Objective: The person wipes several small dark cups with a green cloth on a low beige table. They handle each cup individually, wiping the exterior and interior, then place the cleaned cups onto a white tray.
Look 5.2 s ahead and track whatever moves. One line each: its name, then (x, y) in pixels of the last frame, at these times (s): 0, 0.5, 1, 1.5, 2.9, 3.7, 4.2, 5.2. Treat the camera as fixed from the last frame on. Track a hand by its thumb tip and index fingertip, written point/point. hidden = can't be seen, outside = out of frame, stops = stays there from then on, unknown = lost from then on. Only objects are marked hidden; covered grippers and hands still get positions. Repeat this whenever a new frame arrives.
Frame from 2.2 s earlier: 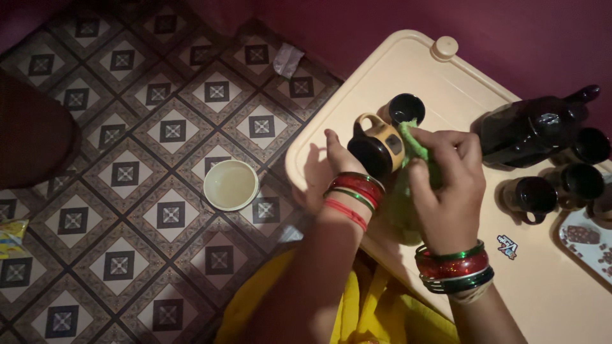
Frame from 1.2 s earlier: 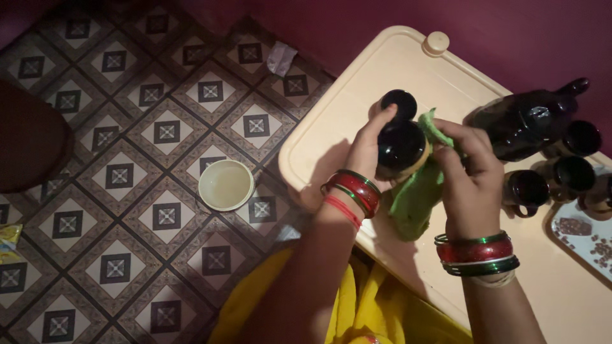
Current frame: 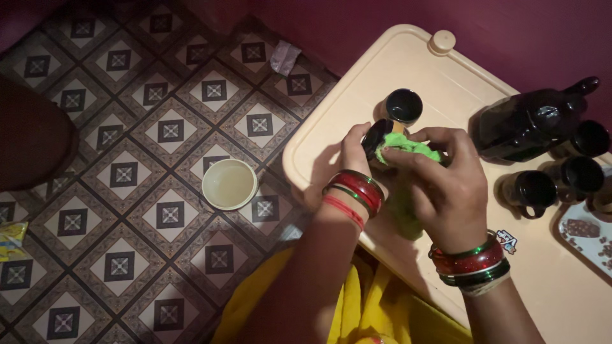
tan and black patterned cup: (384, 141) (396, 142) (394, 140) (388, 137) (385, 118) (384, 113) (386, 115) (391, 115)
green cloth: (407, 167) (412, 179) (413, 167) (403, 157) (384, 142) (388, 137) (398, 146) (399, 150)
left hand: (365, 123)/(392, 127) (379, 119)/(398, 133) (365, 120)/(393, 126) (355, 132)/(391, 129) (355, 113)/(382, 140) (355, 103)/(379, 136) (357, 102)/(376, 136) (366, 99)/(382, 133)
right hand: (414, 176)/(394, 149) (433, 155)/(418, 124) (425, 154)/(422, 123) (409, 170)/(406, 136) (394, 148)/(389, 122) (401, 95)/(402, 91) (410, 105)/(412, 94) (404, 111)/(412, 101)

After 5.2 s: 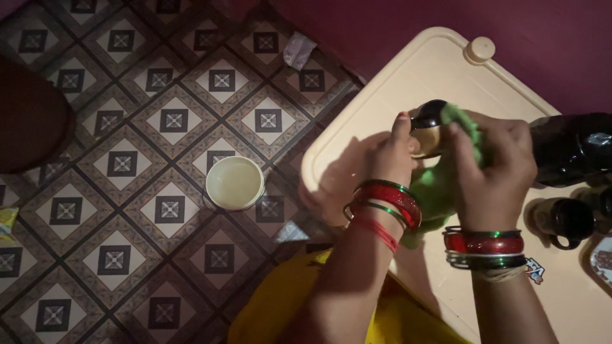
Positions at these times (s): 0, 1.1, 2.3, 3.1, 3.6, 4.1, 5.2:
tan and black patterned cup: (427, 129) (393, 128) (398, 128) (404, 122) (428, 125) (436, 129) (439, 129)
green cloth: (442, 172) (428, 173) (443, 174) (430, 147) (452, 155) (460, 163) (457, 167)
left hand: (401, 109)/(415, 148) (362, 143)/(381, 156) (361, 141)/(402, 152) (369, 129)/(401, 133) (384, 130)/(418, 152) (399, 130)/(425, 149) (451, 105)/(416, 123)
right hand: (452, 130)/(462, 119) (425, 167)/(419, 143) (444, 158)/(438, 138) (429, 134)/(433, 122) (456, 113)/(462, 105) (459, 126)/(464, 116) (469, 124)/(468, 116)

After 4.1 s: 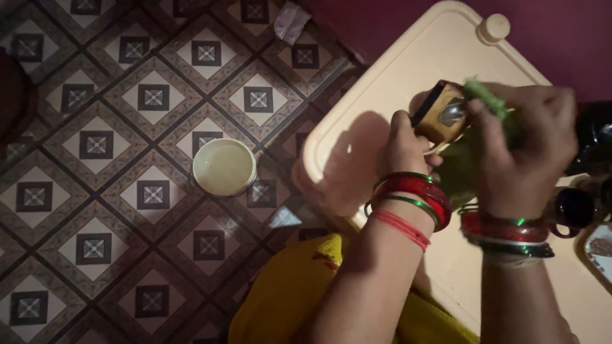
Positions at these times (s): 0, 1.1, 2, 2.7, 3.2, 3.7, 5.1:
tan and black patterned cup: (443, 113) (449, 112) (416, 125) (429, 125) (416, 136) (426, 142) (436, 134)
green cloth: (471, 148) (466, 153) (446, 148) (447, 157) (424, 175) (441, 178) (460, 156)
left hand: (404, 113)/(430, 134) (465, 85)/(424, 105) (399, 74)/(393, 103) (396, 64)/(412, 108) (408, 61)/(394, 119) (411, 59)/(397, 112) (426, 64)/(424, 118)
right hand: (472, 108)/(479, 97) (481, 107)/(480, 99) (462, 112)/(459, 99) (455, 120)/(451, 105) (438, 147)/(421, 130) (451, 150)/(442, 129) (478, 122)/(467, 115)

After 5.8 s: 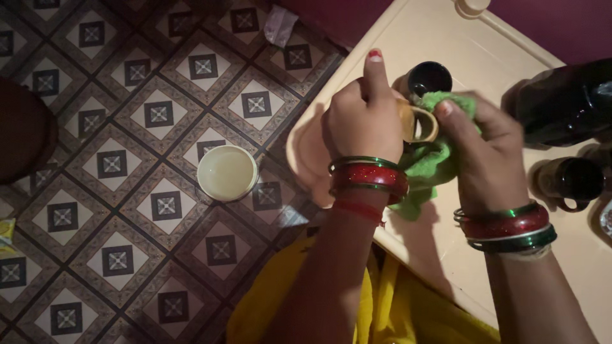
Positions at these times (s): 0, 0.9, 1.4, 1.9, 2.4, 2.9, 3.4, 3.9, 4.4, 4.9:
tan and black patterned cup: (411, 122) (394, 110) (392, 121) (392, 123) (393, 123) (396, 127) (414, 129) (446, 158) (414, 168) (414, 163)
green cloth: hidden (429, 167) (419, 171) (416, 186) (415, 195) (429, 206) hidden outside outside (539, 321)
left hand: (373, 51)/(397, 97) (367, 71)/(373, 81) (367, 86)/(382, 85) (376, 72)/(389, 90) (393, 75)/(392, 97) (359, 78)/(404, 100) (404, 76)/(399, 104) (455, 116)/(434, 136) (388, 122)/(409, 145) (394, 131)/(408, 135)
right hand: (444, 110)/(432, 108) (447, 102)/(433, 113) (420, 113)/(417, 107) (416, 115)/(416, 104) (412, 118)/(415, 105) (419, 115)/(419, 108) (431, 124)/(439, 108) (481, 140)/(474, 135) (458, 174)/(466, 166) (455, 162)/(461, 157)

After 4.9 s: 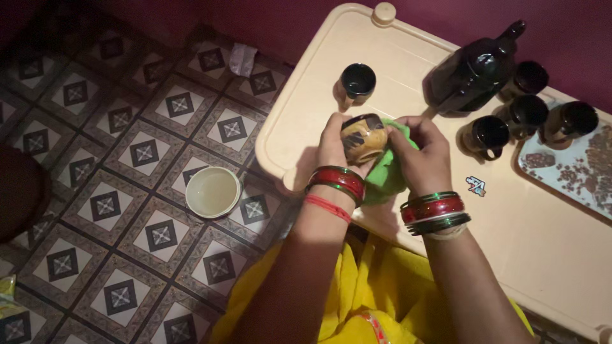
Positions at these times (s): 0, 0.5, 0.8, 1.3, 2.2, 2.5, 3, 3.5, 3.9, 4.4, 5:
tan and black patterned cup: (363, 139) (381, 149) (423, 167) (444, 181) (432, 172) (426, 171) (356, 140) hidden hidden hidden (349, 140)
green cloth: (386, 164) (405, 174) (394, 160) stops
white tray with coffee bean print: (572, 164) (572, 164) (588, 175) (568, 163) (581, 191) (564, 183) (555, 155) (431, 39) (398, 39) (400, 42) (391, 55)
small black and tan cup: (571, 122) (571, 122) (574, 129) (544, 117) (556, 134) (545, 122) (507, 94) outside (341, 5) (339, 11) (343, 21)
left hand: (342, 114)/(356, 118) (366, 122)/(377, 128) (415, 137)/(422, 144) (441, 146)/(444, 152) (431, 140)/(433, 151) (428, 134)/(437, 137) (344, 109)/(351, 109) (360, 101)/(354, 91) (362, 105)/(354, 99) (363, 107)/(355, 99) (354, 108)/(342, 112)
right hand: (391, 129)/(396, 126) (408, 147)/(409, 141) (493, 161)/(528, 162) (538, 178)/(523, 174) (538, 190)/(538, 177) (528, 183)/(517, 178) (506, 177)/(502, 169) (421, 80)/(407, 81) (383, 76)/(383, 76) (385, 81)/(386, 85) (387, 85)/(378, 93)

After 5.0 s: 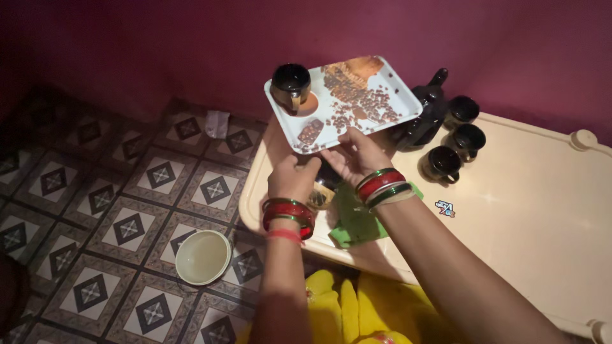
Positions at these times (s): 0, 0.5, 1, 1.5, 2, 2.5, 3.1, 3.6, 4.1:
tan and black patterned cup: (322, 189) (329, 166) (329, 166) (315, 168) (319, 168) (320, 167) (324, 173) (318, 178) (293, 174)
white tray with coffee bean print: (343, 103) (357, 97) (350, 104) (331, 107) (340, 112) (344, 113) (354, 112) (359, 118) (354, 120)
black teapot: (423, 117) (423, 117) (423, 117) (426, 106) (439, 112) (456, 125) stops
small black and tan cup: (291, 86) (294, 88) (292, 86) (275, 91) (287, 93) (292, 90) (307, 84) (329, 86) (323, 91)
left hand: (319, 159)/(310, 163) (306, 140)/(314, 143) (305, 142)/(313, 143) (292, 139)/(288, 132) (298, 141)/(294, 131) (300, 139)/(302, 138) (302, 139)/(311, 142) (297, 144)/(307, 146) (272, 148)/(279, 146)
right hand: (347, 130)/(340, 137) (341, 138)/(341, 142) (351, 140)/(350, 149) (411, 121)/(402, 133) (451, 128)/(436, 138) (451, 142)/(443, 152) (409, 135)/(403, 133) (401, 148)/(393, 146) (406, 148)/(400, 150)

